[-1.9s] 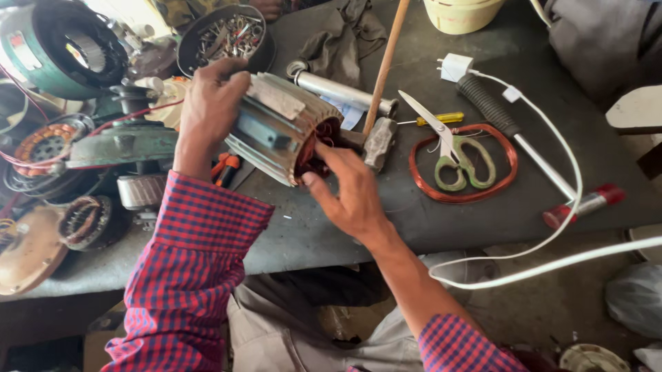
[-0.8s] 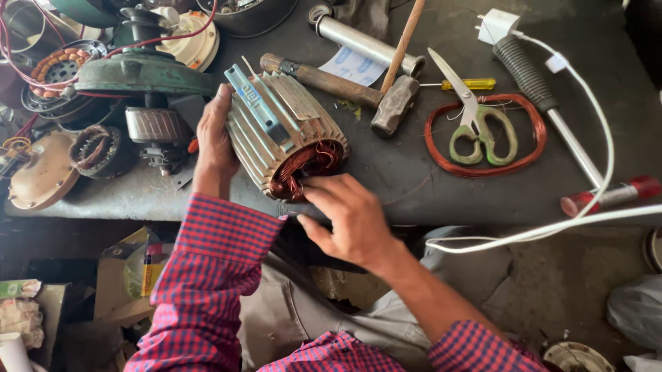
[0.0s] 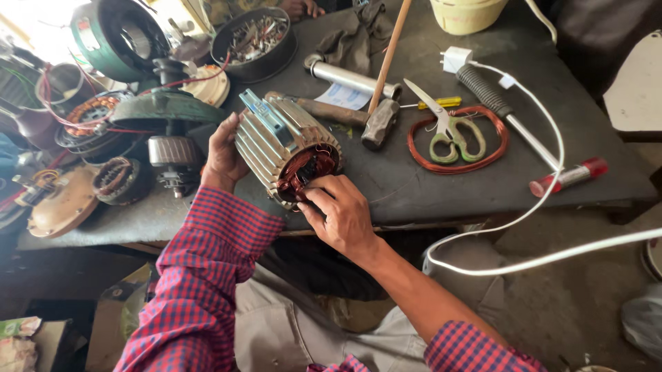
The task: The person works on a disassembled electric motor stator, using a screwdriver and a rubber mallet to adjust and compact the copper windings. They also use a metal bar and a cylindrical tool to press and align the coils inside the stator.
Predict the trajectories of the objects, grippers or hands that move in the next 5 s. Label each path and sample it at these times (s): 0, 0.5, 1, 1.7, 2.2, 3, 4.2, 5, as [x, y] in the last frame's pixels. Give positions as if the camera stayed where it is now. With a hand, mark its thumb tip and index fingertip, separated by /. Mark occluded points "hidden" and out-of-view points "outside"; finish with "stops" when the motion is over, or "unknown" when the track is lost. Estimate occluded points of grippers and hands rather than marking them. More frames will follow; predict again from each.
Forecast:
finned motor stator with copper windings: [288, 148] [285, 153] [287, 154] [289, 150] [291, 149] [292, 155] [303, 155] [307, 152]
left hand: [232, 104]/[260, 100] [253, 124]/[266, 112] [290, 137]/[303, 121] [289, 131]/[297, 113] [284, 122]/[296, 123] [277, 128]/[289, 123] [288, 131]/[292, 116] [295, 130]/[302, 108]
right hand: [301, 205]/[304, 192] [321, 202]/[320, 163] [331, 195]/[326, 164] [304, 203]/[312, 192] [299, 206]/[313, 192] [304, 209]/[315, 204] [314, 195]/[315, 184] [320, 193]/[321, 183]

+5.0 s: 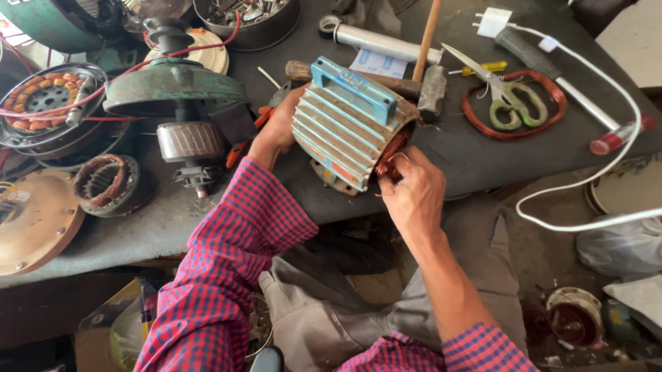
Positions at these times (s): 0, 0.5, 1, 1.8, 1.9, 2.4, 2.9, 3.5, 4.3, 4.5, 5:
finned motor stator with copper windings: [352, 128] [350, 124] [333, 128] [316, 134] [312, 132] [300, 132] [315, 132] [330, 131] [316, 133] stops
left hand: [327, 105]/[327, 79] [312, 90]/[321, 87] [304, 134]/[317, 107] [244, 83]/[265, 88] [240, 80]/[257, 84] [238, 89]/[249, 87] [269, 90]/[275, 85] [270, 93]/[278, 88] [274, 103]/[282, 100] [277, 103]/[284, 103] [272, 97]/[283, 101]
right hand: [383, 172]/[386, 161] [383, 168]/[389, 159] [364, 194]/[380, 171] [359, 192]/[379, 178] [359, 197]/[377, 181] [359, 193]/[368, 181] [365, 190]/[376, 181] [385, 185]/[393, 164] [361, 176]/[369, 163] stops

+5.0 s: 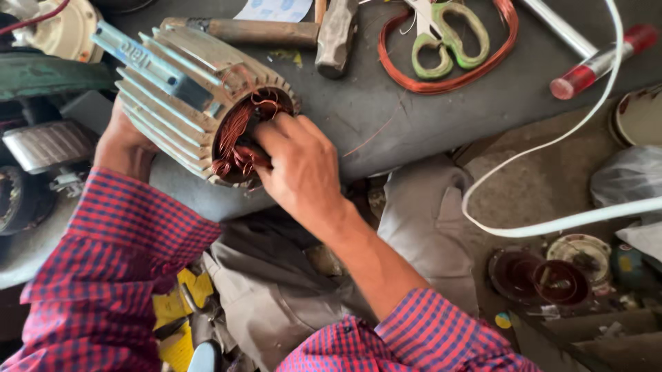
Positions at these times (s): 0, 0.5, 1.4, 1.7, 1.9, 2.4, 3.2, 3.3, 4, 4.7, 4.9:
finned motor stator with copper windings: [207, 105] [204, 109] [193, 112] [205, 111] [210, 111] [202, 111] [194, 109] [202, 108] [211, 105] [219, 112] [184, 125]
left hand: [160, 62]/[178, 65] [126, 69]/[132, 52] [140, 79]/[148, 68] [154, 80]/[161, 69] [163, 79]/[172, 70] [166, 95]/[166, 69] [136, 67]/[156, 50] [138, 62]/[160, 47] [80, 48]/[127, 19] [168, 75]/[136, 6] [114, 113]/[51, 48]
right hand: [257, 160]/[258, 138] [261, 184]/[263, 158] [257, 180]/[262, 166] [257, 180]/[256, 158] [260, 180]/[262, 163] [259, 172]/[255, 148] [258, 174]/[258, 121] [262, 177]/[261, 119] [268, 171]/[261, 114] [256, 196]/[256, 178] [244, 209]/[237, 195]

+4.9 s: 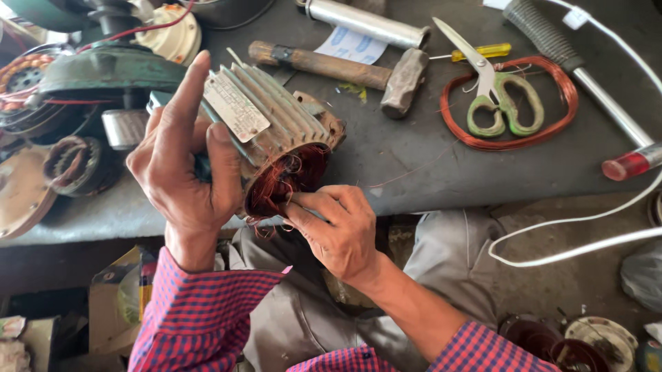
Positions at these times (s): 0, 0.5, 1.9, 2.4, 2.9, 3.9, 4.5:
finned motor stator with copper windings: [264, 139] [309, 137] [287, 129] [290, 128] stops
small yellow screwdriver: [474, 54] [474, 54] [474, 54] [474, 54] [525, 29] [363, 196] [366, 194]
left hand: [218, 120]/[192, 65] [303, 70]/[291, 4] [326, 187]/[228, 139] [331, 188]/[235, 129] [331, 184]/[235, 132] [331, 181]/[232, 122] [333, 183]/[234, 124]
right hand: [289, 222]/[288, 208] [322, 199]/[322, 181] [401, 171]/[393, 157] [499, 43]/[499, 30] [544, 45]/[534, 22] [344, 190]/[340, 179] [342, 185]/[346, 172]

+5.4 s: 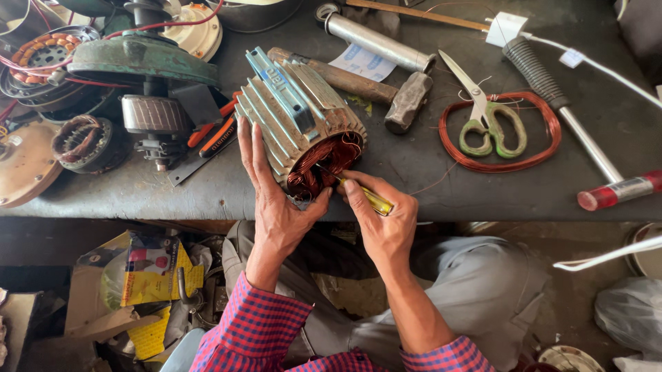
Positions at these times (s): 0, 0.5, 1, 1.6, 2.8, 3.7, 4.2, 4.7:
small yellow screwdriver: [368, 196] [355, 208] [354, 211] [357, 212] [353, 209] [402, 192] [408, 164] [387, 142]
left hand: [330, 188]/[252, 123] [328, 190]/[252, 126] [326, 189]/[250, 123] [325, 190]/[251, 127] [324, 189]/[251, 130] [321, 188]/[248, 127] [322, 186]/[239, 136] [299, 178]/[232, 109]
right hand: [348, 182]/[346, 172] [335, 198]/[338, 182] [336, 196]/[338, 178] [341, 197]/[341, 184] [335, 196]/[335, 182] [390, 183]/[379, 175] [400, 172]/[392, 157] [386, 157]/[381, 141]

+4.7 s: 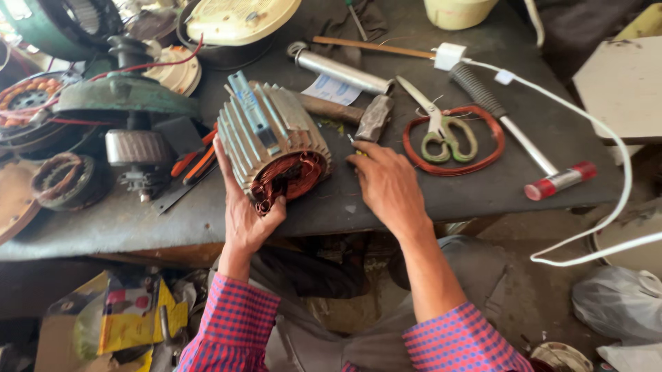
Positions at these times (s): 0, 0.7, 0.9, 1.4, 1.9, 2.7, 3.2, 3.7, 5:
red-headed mallet with steel shaft and ribbed grip: [509, 126] [509, 126] [509, 126] [514, 130] [518, 159] [469, 300] [341, 252] [303, 205] [300, 191]
left hand: [280, 197]/[214, 137] [286, 201]/[210, 145] [287, 201]/[210, 145] [289, 199]/[214, 140] [287, 194]/[213, 138] [280, 191]/[213, 142] [283, 184]/[212, 132] [289, 183]/[216, 132] [294, 187]/[220, 134]
right hand: [359, 171]/[353, 157] [385, 158]/[380, 144] [389, 155]/[384, 144] [525, 170]/[541, 149] [510, 214]/[516, 187] outside/[511, 315] [371, 342]/[359, 262] [306, 263]/[307, 198] [299, 256]/[303, 194]

